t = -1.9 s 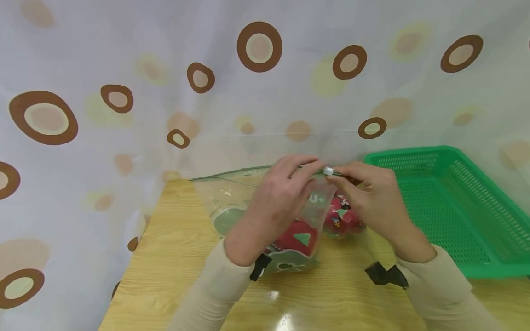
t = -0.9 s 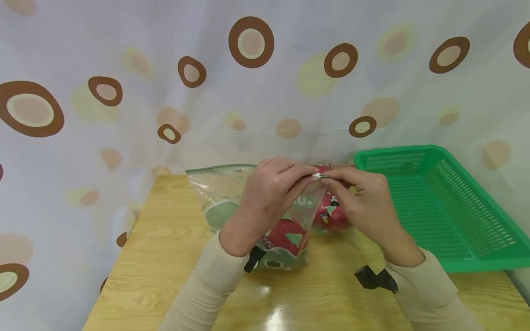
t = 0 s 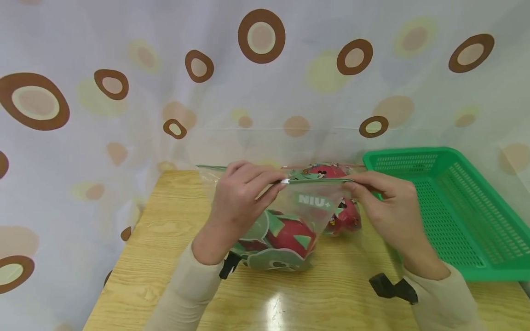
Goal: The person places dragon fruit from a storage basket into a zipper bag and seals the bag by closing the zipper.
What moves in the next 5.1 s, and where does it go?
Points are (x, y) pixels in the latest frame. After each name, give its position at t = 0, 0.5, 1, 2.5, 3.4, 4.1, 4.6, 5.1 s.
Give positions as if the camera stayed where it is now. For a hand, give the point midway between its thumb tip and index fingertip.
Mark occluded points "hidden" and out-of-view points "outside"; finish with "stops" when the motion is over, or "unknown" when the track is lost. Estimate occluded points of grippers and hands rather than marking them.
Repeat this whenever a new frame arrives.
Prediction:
clear green-printed zipper bag with dragon fruit: (272, 222) (274, 224) (278, 225) (278, 228) (279, 228) (282, 226) (290, 227) (291, 231)
left hand: (291, 180) (287, 184) (294, 181) (287, 186) (294, 183) (246, 181) (260, 180) (263, 185)
right hand: (347, 184) (352, 184) (327, 178) (295, 187) (305, 184) (324, 180) (299, 181) (281, 186)

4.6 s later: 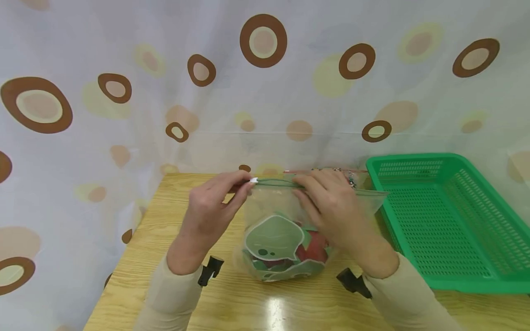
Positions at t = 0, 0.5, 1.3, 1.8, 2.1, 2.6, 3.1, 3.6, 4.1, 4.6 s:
left hand: (260, 184) (263, 189) (268, 194) (269, 197) (272, 199) (272, 198) (267, 196) (266, 195) (260, 194) (258, 193)
right hand: (299, 185) (281, 190) (277, 194) (277, 196) (279, 200) (279, 198) (278, 192) (271, 192) (283, 190) (286, 186)

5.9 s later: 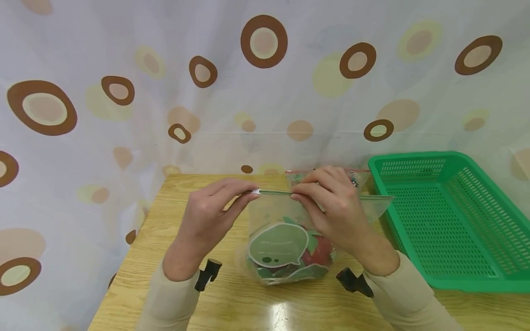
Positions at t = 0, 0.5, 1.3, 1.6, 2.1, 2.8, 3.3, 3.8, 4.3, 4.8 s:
right hand: (295, 193) (295, 195) (296, 194) (296, 191) (292, 182) (265, 193) (275, 190) (280, 191) (283, 191) (292, 187)

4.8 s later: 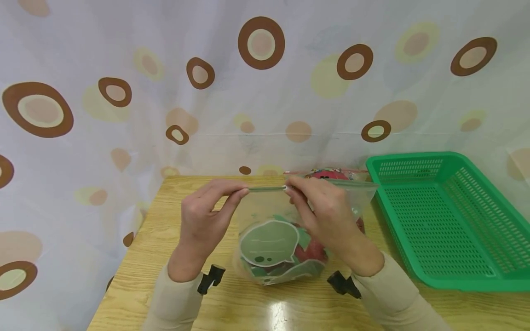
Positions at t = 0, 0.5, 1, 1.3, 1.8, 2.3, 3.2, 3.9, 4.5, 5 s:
clear green-printed zipper bag with dragon fruit: (286, 234) (282, 233) (280, 234) (278, 234) (272, 233) (270, 230) (267, 229) (272, 227) (275, 230) (268, 227)
left hand: (254, 190) (256, 183) (272, 191) (262, 189) (247, 185) (240, 187) (231, 183) (229, 184) (245, 188) (237, 178)
right hand: (291, 188) (292, 186) (290, 190) (302, 185) (315, 179) (328, 174) (339, 171) stops

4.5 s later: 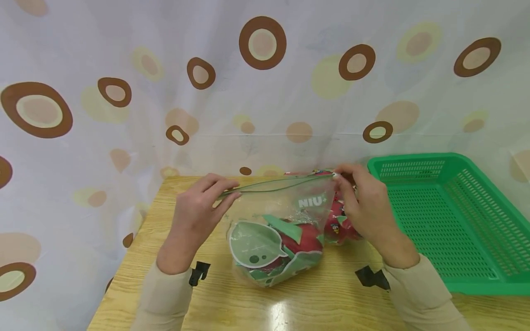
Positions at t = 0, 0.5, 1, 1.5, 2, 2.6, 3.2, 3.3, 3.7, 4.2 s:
clear green-printed zipper bag with dragon fruit: (277, 232) (269, 229) (269, 224) (275, 219) (273, 219) (272, 219) (274, 221) stops
left hand: (246, 190) (238, 180) (233, 180) (260, 167) (329, 170) (337, 173) (324, 172) (321, 172) (309, 173) (298, 174)
right hand: (338, 176) (339, 175) (343, 170) (343, 167) (336, 170) (339, 175) (343, 175) (346, 174) (349, 176) (350, 178)

